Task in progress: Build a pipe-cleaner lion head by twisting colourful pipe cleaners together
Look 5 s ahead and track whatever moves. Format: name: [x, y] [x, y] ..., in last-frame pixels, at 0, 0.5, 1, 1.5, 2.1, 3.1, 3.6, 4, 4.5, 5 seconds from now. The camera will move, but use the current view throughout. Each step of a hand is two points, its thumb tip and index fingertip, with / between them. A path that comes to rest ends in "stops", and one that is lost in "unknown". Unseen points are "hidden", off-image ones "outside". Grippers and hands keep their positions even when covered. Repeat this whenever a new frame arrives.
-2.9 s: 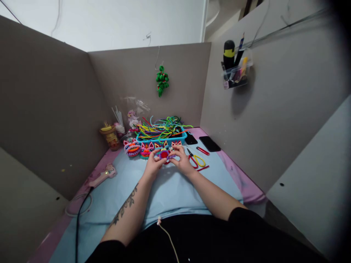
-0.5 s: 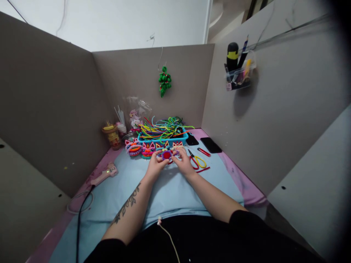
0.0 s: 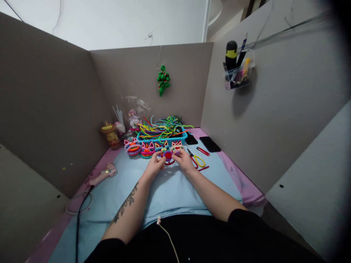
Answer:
right hand: [172, 155]/[175, 154] [170, 157]/[173, 156] [172, 156]/[172, 156] [169, 160]/[169, 159] [169, 161]/[167, 162] [170, 157]/[170, 156] stops

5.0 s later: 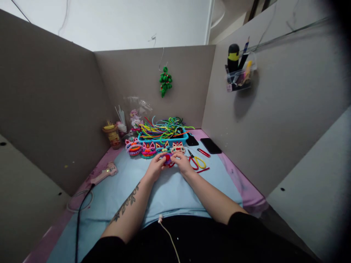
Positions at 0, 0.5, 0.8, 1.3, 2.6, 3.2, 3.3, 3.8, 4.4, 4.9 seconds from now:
right hand: [171, 157]/[172, 159] [170, 158]/[171, 160] [172, 155]/[172, 157] [175, 156]/[172, 155] [173, 161]/[172, 162] [168, 162]/[171, 161] [169, 161]/[171, 159] [168, 165]/[168, 166] [171, 159]/[169, 160] [172, 159]/[172, 159]

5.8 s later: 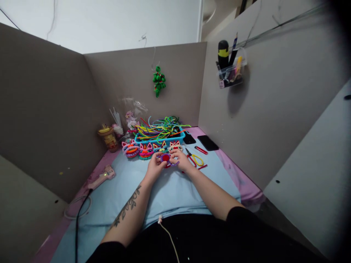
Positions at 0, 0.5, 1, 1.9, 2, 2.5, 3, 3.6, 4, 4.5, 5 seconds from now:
left hand: [168, 162]/[164, 154] [166, 158]/[162, 155] [166, 158]/[161, 155] [167, 161]/[163, 152] [167, 162]/[162, 153] [163, 158]/[164, 154] [161, 157]/[158, 152] [166, 159]/[160, 152] [163, 158]/[159, 152] [165, 163]/[167, 153] [167, 164]/[168, 154]

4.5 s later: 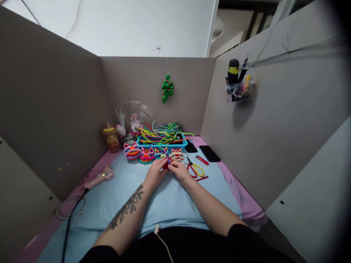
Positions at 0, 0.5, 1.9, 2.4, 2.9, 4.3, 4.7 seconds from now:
left hand: [166, 170]/[169, 160] [168, 170]/[170, 160] [164, 173]/[169, 158] [164, 174]/[169, 160] [163, 166]/[164, 157] [168, 165]/[164, 157] [165, 162]/[160, 156]
right hand: [168, 166]/[171, 170] [169, 165]/[171, 170] [171, 164]/[172, 160] [172, 164]/[172, 167] [175, 159]/[170, 159] [172, 159]/[172, 163] [172, 159]/[172, 163]

